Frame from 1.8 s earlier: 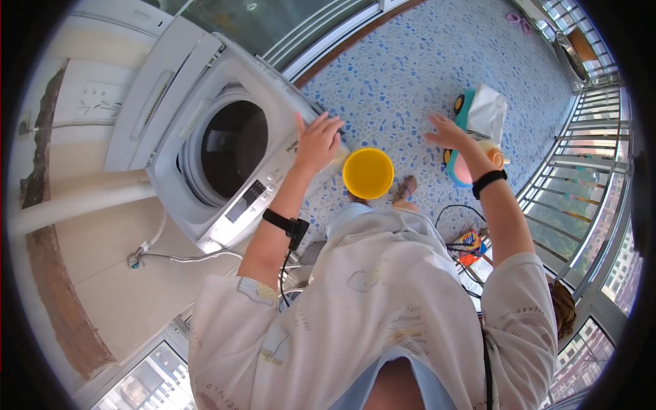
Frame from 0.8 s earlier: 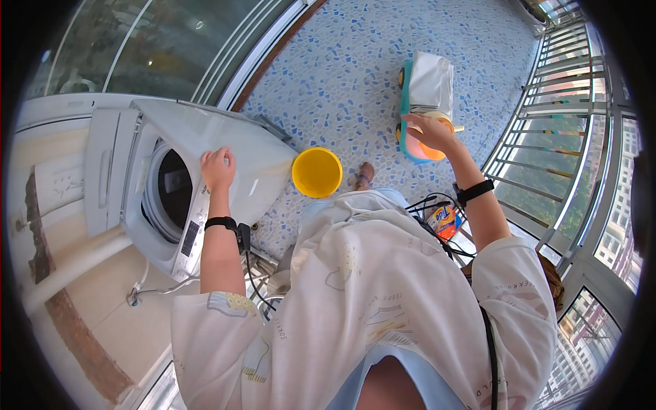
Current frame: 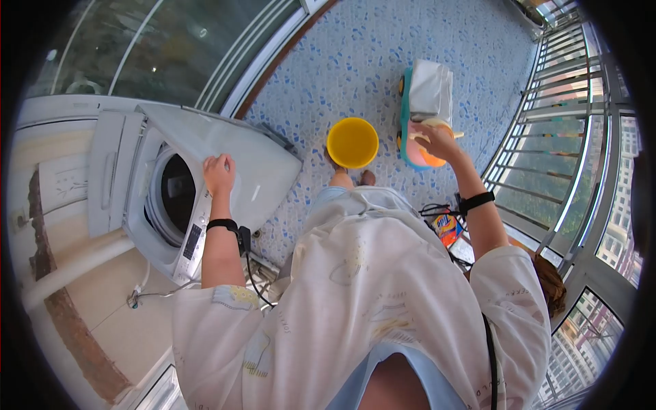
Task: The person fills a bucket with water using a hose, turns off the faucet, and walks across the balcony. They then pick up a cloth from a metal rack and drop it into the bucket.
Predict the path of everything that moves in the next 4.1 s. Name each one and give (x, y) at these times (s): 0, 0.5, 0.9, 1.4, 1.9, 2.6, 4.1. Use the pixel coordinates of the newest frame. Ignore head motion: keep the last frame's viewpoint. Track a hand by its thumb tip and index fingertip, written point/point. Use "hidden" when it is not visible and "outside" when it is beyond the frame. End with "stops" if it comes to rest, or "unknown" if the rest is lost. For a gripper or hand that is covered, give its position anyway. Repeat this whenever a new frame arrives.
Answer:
left hand: (227, 155)/(226, 156) (234, 155)/(233, 156) (259, 106)/(258, 99) (284, 31)/(290, 19) (295, 21)/(304, 11) (357, 3)/outside outside
right hand: (417, 135)/(413, 124) (430, 125)/(427, 116) (439, 120)/(438, 110) (415, 81)/(417, 72) (419, 106)/(424, 97) (460, 107)/(464, 100) (416, 48)/(424, 45)

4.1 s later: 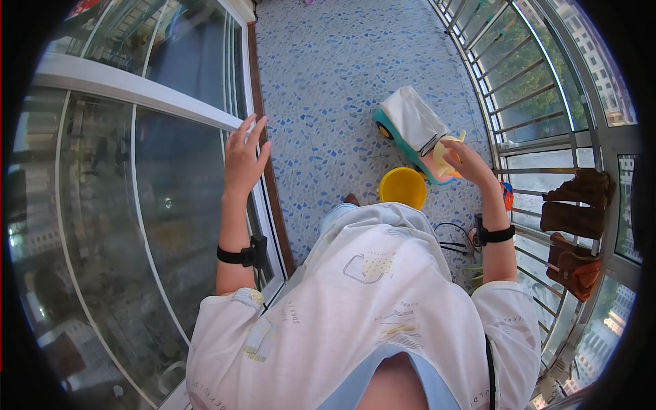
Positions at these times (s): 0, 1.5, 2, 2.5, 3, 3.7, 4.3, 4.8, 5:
left hand: (268, 140)/(265, 117) (217, 201)/(204, 185) (209, 204)/(193, 190) (216, 241)/(194, 235) (199, 241)/(180, 237) (149, 193)/(128, 187) (144, 193)/(121, 191) unknown
right hand: (446, 154)/(443, 140) (383, 130)/(378, 118) (334, 104)/(327, 97) (287, 100)/(278, 99) (251, 116)/(244, 114) (246, 111)/(243, 105) (252, 111)/(250, 102) (259, 108)/(258, 98) (265, 104)/(264, 93)

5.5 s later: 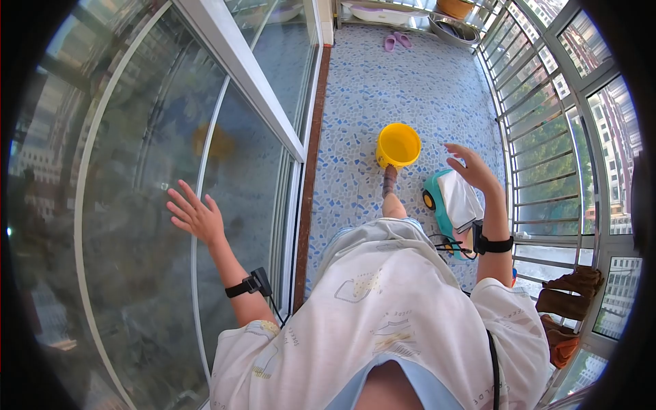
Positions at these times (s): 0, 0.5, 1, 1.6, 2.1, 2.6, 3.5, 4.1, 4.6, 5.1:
left hand: (206, 193)/(181, 179) (217, 172)/(184, 167) (303, 70)/(273, 46) (340, 37)/(322, 9) (319, 12)/outside (297, 22)/(284, 1) (305, 14)/outside outside outside outside
right hand: (448, 157)/(446, 143) (471, 147)/(471, 134) (486, 129)/(487, 120) unknown

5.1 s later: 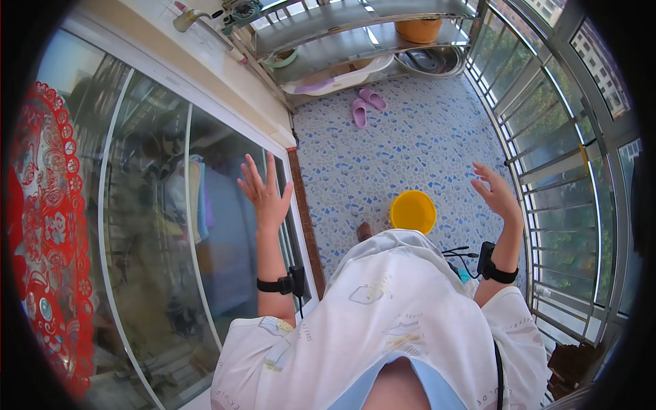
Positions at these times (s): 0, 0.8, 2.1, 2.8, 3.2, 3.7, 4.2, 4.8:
right hand: (474, 179)/(474, 161) (417, 148)/(422, 132) (467, 125)/(469, 113) (499, 107)/(501, 100) (484, 75)/(487, 70) (458, 71)/(462, 66) (465, 86)/(472, 82) (471, 95)/(478, 93)

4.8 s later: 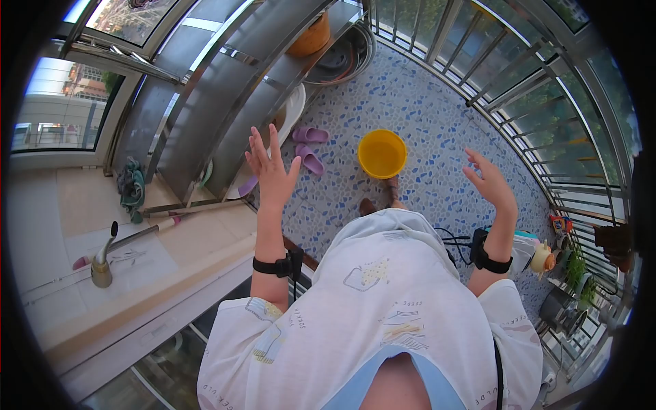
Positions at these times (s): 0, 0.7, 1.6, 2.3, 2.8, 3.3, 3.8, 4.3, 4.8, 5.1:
right hand: (465, 166)/(467, 147) (466, 151)/(467, 133) unknown

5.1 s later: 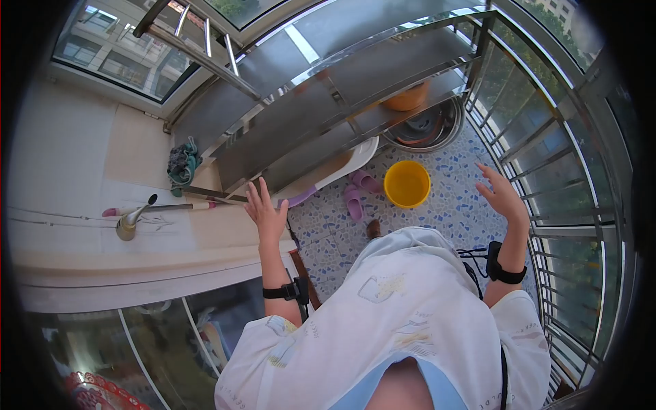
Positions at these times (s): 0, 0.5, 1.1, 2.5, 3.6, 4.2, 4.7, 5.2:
left hand: (291, 200)/(265, 176) (307, 262)/(280, 242) (291, 310)/(259, 298) (287, 338)/(258, 330) (263, 324)/(236, 314) (240, 285)/(210, 271) unknown
right hand: (478, 183)/(481, 163) (495, 200)/(495, 177) (464, 256)/(467, 231) (455, 327)/(464, 305) (394, 259)/(392, 234) (388, 201)/(385, 178) (335, 193)/(330, 171) (244, 201)/(237, 184)

